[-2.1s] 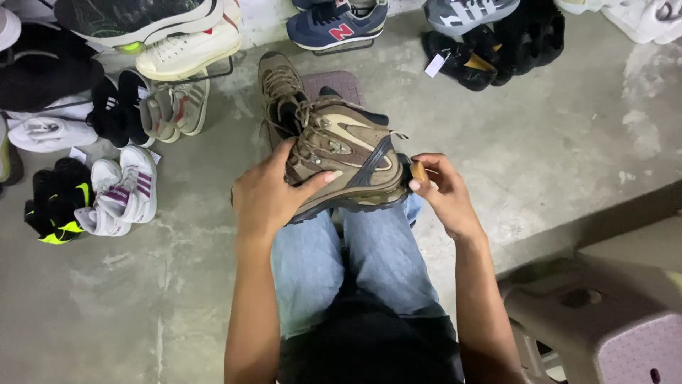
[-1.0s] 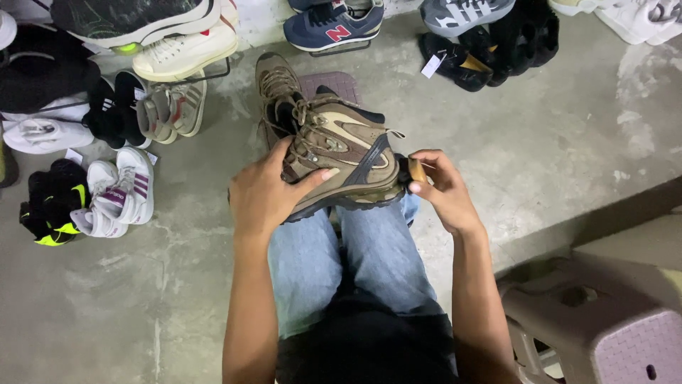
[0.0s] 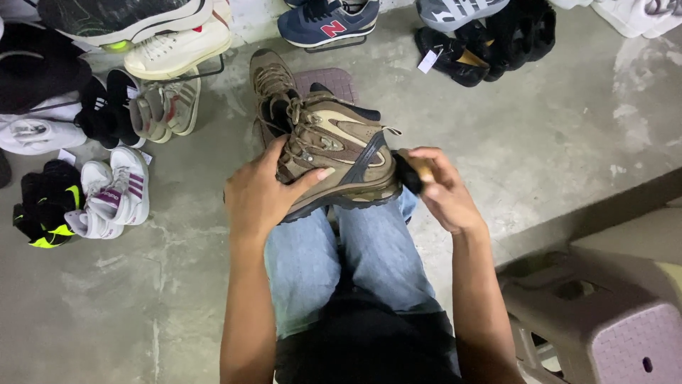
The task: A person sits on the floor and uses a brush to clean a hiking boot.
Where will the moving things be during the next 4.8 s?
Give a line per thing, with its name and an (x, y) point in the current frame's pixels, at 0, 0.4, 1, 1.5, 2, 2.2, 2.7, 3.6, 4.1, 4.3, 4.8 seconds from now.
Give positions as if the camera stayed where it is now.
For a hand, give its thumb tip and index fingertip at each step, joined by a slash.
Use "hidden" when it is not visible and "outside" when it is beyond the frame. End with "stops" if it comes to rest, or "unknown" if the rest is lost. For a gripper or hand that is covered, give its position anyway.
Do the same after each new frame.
wooden shoe brush: (412, 171) (409, 159) (412, 171) (415, 167) (417, 174) (403, 187) (379, 201) (367, 200) (393, 191) (412, 170) (414, 172)
right hand: (424, 190)/(409, 152) (405, 171)/(412, 143) (417, 193)/(411, 154) (405, 187)/(415, 154) (389, 204)/(413, 155) (364, 223)/(390, 174) (346, 239)/(364, 188) (352, 225)/(382, 168) (355, 228)/(384, 175) (394, 178)/(416, 152) (417, 177)/(420, 153)

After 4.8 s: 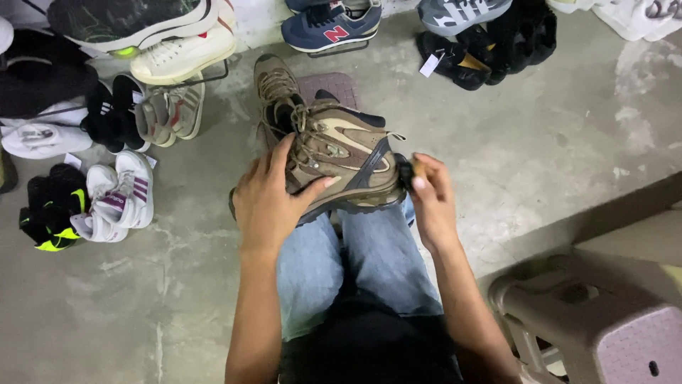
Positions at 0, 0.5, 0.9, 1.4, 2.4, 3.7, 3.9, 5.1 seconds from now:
brown hiking boot: (334, 163) (333, 161) (332, 160) (300, 131) (310, 194) (324, 152) (323, 149) (354, 141)
wooden shoe brush: (411, 174) (417, 174) (406, 173) (415, 160) (385, 104) (362, 234) (383, 219) (363, 229)
left hand: (335, 182)/(290, 138) (366, 225)/(354, 155) (339, 204)/(341, 126) (358, 191)/(234, 112) (276, 221)/(270, 206) (343, 194)/(315, 170) (341, 185)/(317, 177) (372, 185)/(350, 166)
right hand: (414, 179)/(416, 156) (436, 180)/(416, 149) (413, 176)/(407, 155) (439, 164)/(423, 138) (400, 107)/(403, 90) (327, 261)/(357, 233) (339, 246)/(382, 222) (333, 251)/(356, 229)

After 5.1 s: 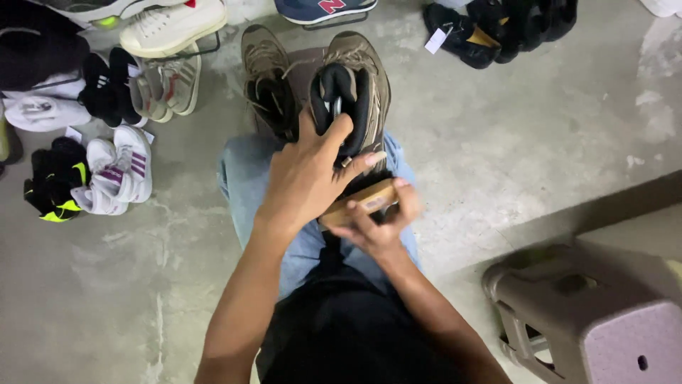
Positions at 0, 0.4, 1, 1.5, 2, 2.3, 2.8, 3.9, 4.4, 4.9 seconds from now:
brown hiking boot: (352, 107) (348, 98) (326, 101) (324, 105) (328, 106) (329, 106) (329, 108) (324, 106) (324, 105) (325, 84)
wooden shoe brush: (360, 203) (408, 178) (392, 183) (395, 182) (371, 193) (378, 191) (358, 199) (357, 195) (381, 179) (381, 154)
left hand: (370, 157)/(347, 135) (384, 131)/(347, 96) (368, 126)/(326, 92) (360, 151)/(331, 108) (355, 168)/(331, 104) (358, 157)/(333, 100) (357, 148)/(340, 104) (354, 142)/(330, 100) (351, 127)/(320, 92) (346, 91)/(323, 61)
right hand: (328, 224)/(352, 203) (356, 195)/(411, 175) (352, 196)/(393, 178) (352, 195)/(402, 171) (331, 216)/(367, 186) (336, 212)/(375, 184) (322, 223)/(348, 194) (322, 219)/(347, 193) (336, 200)/(376, 175) (336, 170)/(385, 144)

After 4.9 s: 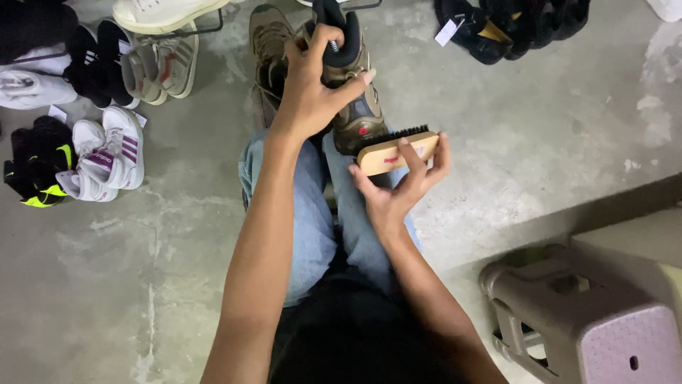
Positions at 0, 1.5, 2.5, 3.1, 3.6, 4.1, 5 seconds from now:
brown hiking boot: (343, 73) (340, 69) (352, 84) (353, 93) (347, 88) (330, 91) (353, 96)
wooden shoe brush: (397, 150) (387, 144) (367, 164) (360, 183) (371, 181) (383, 163) (418, 162)
left hand: (365, 82)/(344, 48) (368, 87)/(344, 47) (349, 101)/(326, 87) (319, 101)/(298, 107) (302, 128)/(291, 110) (317, 136)/(293, 113) (345, 134)/(328, 113)
right hand: (349, 165)/(403, 141) (342, 163)/(386, 131) (325, 193)/(356, 158) (320, 217)/(349, 180) (327, 218)/(359, 179) (337, 197)/(372, 154) (371, 184)/(414, 148)

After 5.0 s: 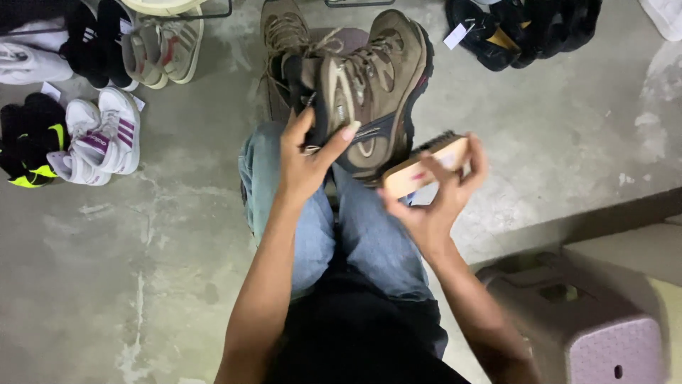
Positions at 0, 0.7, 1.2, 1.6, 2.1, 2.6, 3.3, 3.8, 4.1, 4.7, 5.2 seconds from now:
brown hiking boot: (364, 98) (365, 100) (351, 95) (343, 101) (349, 113) (345, 111) (344, 112) (344, 111) (350, 114) (348, 112) (356, 113)
wooden shoe brush: (426, 165) (388, 193) (403, 177) (373, 196) (385, 202) (405, 186) (386, 186) (409, 169) (402, 180) (409, 170) (381, 198)
left hand: (355, 135)/(339, 113) (365, 136)/(336, 148) (343, 138)/(331, 133) (327, 150)/(319, 140) (324, 156)/(317, 151) (335, 160)/(318, 144) (334, 156)/(317, 137) (333, 159)/(319, 143) stops
right hand: (377, 186)/(423, 152) (347, 222)/(381, 184) (349, 199)/(399, 166) (337, 226)/(365, 195) (342, 238)/(379, 197) (355, 211)/(403, 178) (344, 226)/(383, 177) (365, 202)/(411, 162) (360, 213)/(402, 172) (366, 204)/(410, 164) (345, 240)/(379, 192)

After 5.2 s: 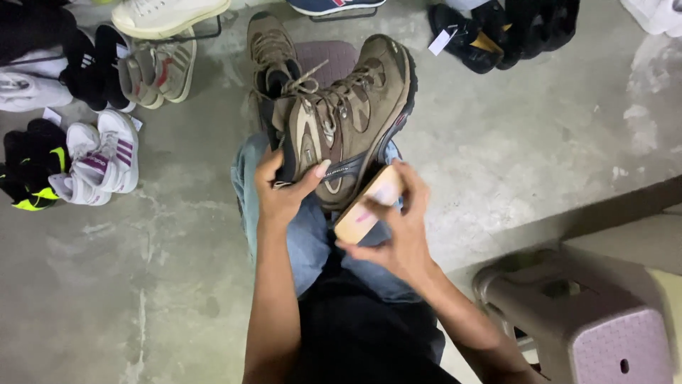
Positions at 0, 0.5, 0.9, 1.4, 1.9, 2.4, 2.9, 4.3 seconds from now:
wooden shoe brush: (369, 204) (386, 193) (371, 202) (395, 183) (398, 178) (372, 197) (395, 178) (404, 167)
left hand: (324, 168)/(308, 158) (329, 169)/(313, 162) (320, 168)/(306, 165) (324, 166)/(310, 165) (327, 166)/(308, 172) (320, 162)/(303, 176) (329, 168)/(307, 174) (327, 163)/(251, 107)
right hand: (335, 246)/(366, 199) (342, 229)/(385, 190) (330, 237)/(369, 195) (348, 212)/(396, 178) (357, 202)/(403, 173) (333, 231)/(371, 191) (349, 206)/(396, 172) (364, 189)/(408, 160)

